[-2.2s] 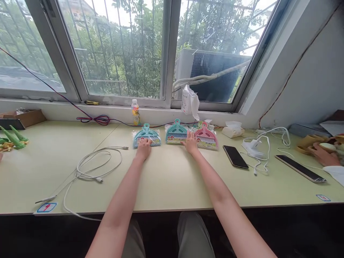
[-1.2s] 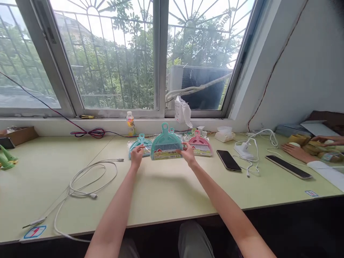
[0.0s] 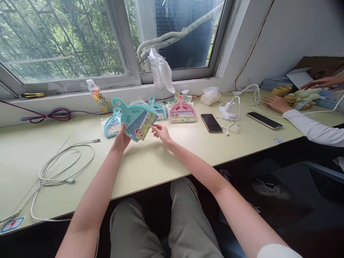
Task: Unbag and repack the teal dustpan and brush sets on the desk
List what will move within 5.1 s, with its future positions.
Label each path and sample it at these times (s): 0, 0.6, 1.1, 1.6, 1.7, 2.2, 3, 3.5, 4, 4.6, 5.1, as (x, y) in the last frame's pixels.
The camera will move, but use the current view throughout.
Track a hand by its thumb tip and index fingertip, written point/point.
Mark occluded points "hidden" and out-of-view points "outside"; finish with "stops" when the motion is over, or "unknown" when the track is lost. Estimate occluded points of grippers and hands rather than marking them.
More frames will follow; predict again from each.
teal dustpan: (135, 120) (141, 126) (143, 127) (145, 127) (144, 127) (136, 130) (134, 127) (151, 135) (127, 122) (146, 142) (160, 146)
teal hand brush: (135, 120) (141, 126) (143, 126) (145, 127) (144, 127) (137, 130) (135, 127) (150, 134) (167, 119) (177, 133) (158, 144)
colorful paper label: (144, 126) (149, 128) (151, 126) (152, 127) (152, 127) (161, 137) (189, 134) stops
clear plastic bag: (135, 119) (136, 124) (71, 123) (86, 134) stops
left hand: (123, 121)/(129, 118) (127, 125)/(133, 126) (70, 135)/(74, 132) (86, 124)/(95, 121) (94, 120)/(100, 118) (125, 123)/(128, 123) (122, 122)/(125, 126) (144, 129)/(144, 122) (110, 120)/(117, 120) (135, 134)/(131, 140) (142, 140)/(140, 131)
right hand: (148, 126)/(150, 127) (149, 128)/(156, 125) (151, 127)/(155, 122) (155, 127)/(157, 123) (155, 127)/(156, 123) (167, 129)/(163, 129) (166, 119)/(162, 118) (149, 127)/(149, 125) (166, 112)/(166, 114) (170, 127)/(170, 126) (154, 137)/(157, 135)

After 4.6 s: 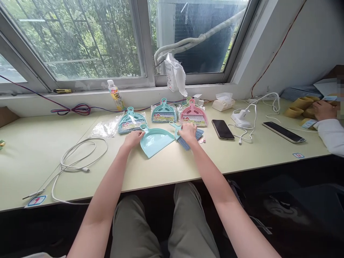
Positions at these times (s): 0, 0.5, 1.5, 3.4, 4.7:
teal dustpan: (156, 141) (169, 147) (167, 142) hidden (157, 127)
teal hand brush: (187, 135) (168, 145) (167, 143) hidden (158, 127)
colorful paper label: (201, 140) (201, 140) (201, 140) (168, 140) (169, 130)
left hand: (146, 133)/(142, 137) (152, 139)/(151, 130) (150, 137)/(154, 138) unknown
right hand: (180, 129)/(181, 129) (164, 137)/(166, 135) (160, 139)/(159, 134) (170, 141)/(168, 136) (171, 124)/(173, 123)

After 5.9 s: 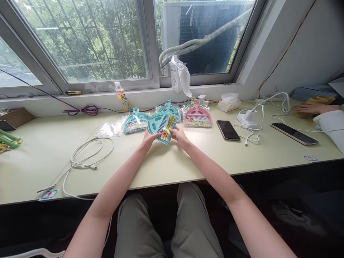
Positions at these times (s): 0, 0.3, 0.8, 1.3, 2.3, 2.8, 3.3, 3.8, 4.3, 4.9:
teal dustpan: (161, 125) (161, 126) (164, 128) (165, 128) (167, 123) (161, 132) (162, 130) (164, 124) (163, 126) (165, 120)
teal hand brush: (161, 125) (161, 125) (164, 126) (165, 127) (167, 123) (161, 130) (162, 129) (164, 123) (163, 124) (165, 119)
clear plastic bag: (112, 128) (112, 128) (104, 127) (106, 127) (140, 122) (134, 121) (136, 121) (143, 119) (152, 119) (164, 117)
left hand: (163, 133)/(155, 122) (162, 133)/(158, 123) (120, 130)/(121, 127) (112, 131)/(114, 127) (157, 137)/(157, 131) (132, 126)/(133, 127) (144, 124)/(145, 125) (125, 118)/(122, 117) (151, 126)/(152, 122) (164, 131)/(167, 126)
right hand: (169, 129)/(170, 126) (169, 129)/(170, 127) (172, 130)/(173, 127) (173, 130)/(173, 128) (176, 128)/(177, 125) (170, 132)/(171, 129) (169, 132)/(170, 129) (170, 129)/(173, 127) (167, 128)/(171, 127) (171, 126)/(174, 125)

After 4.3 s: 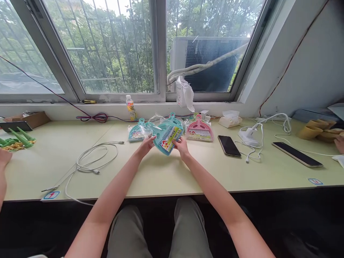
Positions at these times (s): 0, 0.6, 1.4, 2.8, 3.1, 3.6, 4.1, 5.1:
teal dustpan: (167, 136) (169, 131) (170, 131) (172, 128) (169, 131) (166, 134) (163, 137) (171, 133)
teal hand brush: (167, 135) (169, 130) (170, 130) (172, 128) (169, 130) (166, 133) (163, 136) (171, 132)
colorful paper label: (171, 139) (175, 137) (175, 137) (175, 134) (173, 136) (168, 139) (163, 141) (171, 139)
clear plastic bag: (157, 129) (168, 128) (170, 129) (172, 128) (169, 131) (161, 132) (163, 137) (170, 133)
left hand: (155, 136)/(157, 132) (167, 141)/(170, 137) (167, 139)/(163, 134) (171, 143)/(175, 140) (166, 140)/(167, 137) unknown
right hand: (171, 139)/(174, 138) (174, 137)/(177, 136) (174, 137)/(178, 136) (177, 134)/(179, 133) (175, 136)/(177, 135) (182, 132)/(177, 132) (176, 135)/(174, 139) (180, 137)/(182, 135)

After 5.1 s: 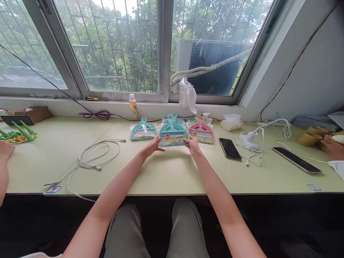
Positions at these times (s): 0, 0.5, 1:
teal dustpan: (173, 133) (171, 132) (167, 138)
teal hand brush: (173, 133) (171, 132) (166, 138)
colorful paper label: (174, 140) (170, 139) (167, 145)
clear plastic bag: (173, 133) (171, 132) (167, 138)
left hand: (164, 138)/(165, 134) (157, 135)/(156, 134) (141, 143)/(139, 137)
right hand: (183, 138)/(185, 136) (178, 142)/(183, 139) (176, 144)/(180, 140)

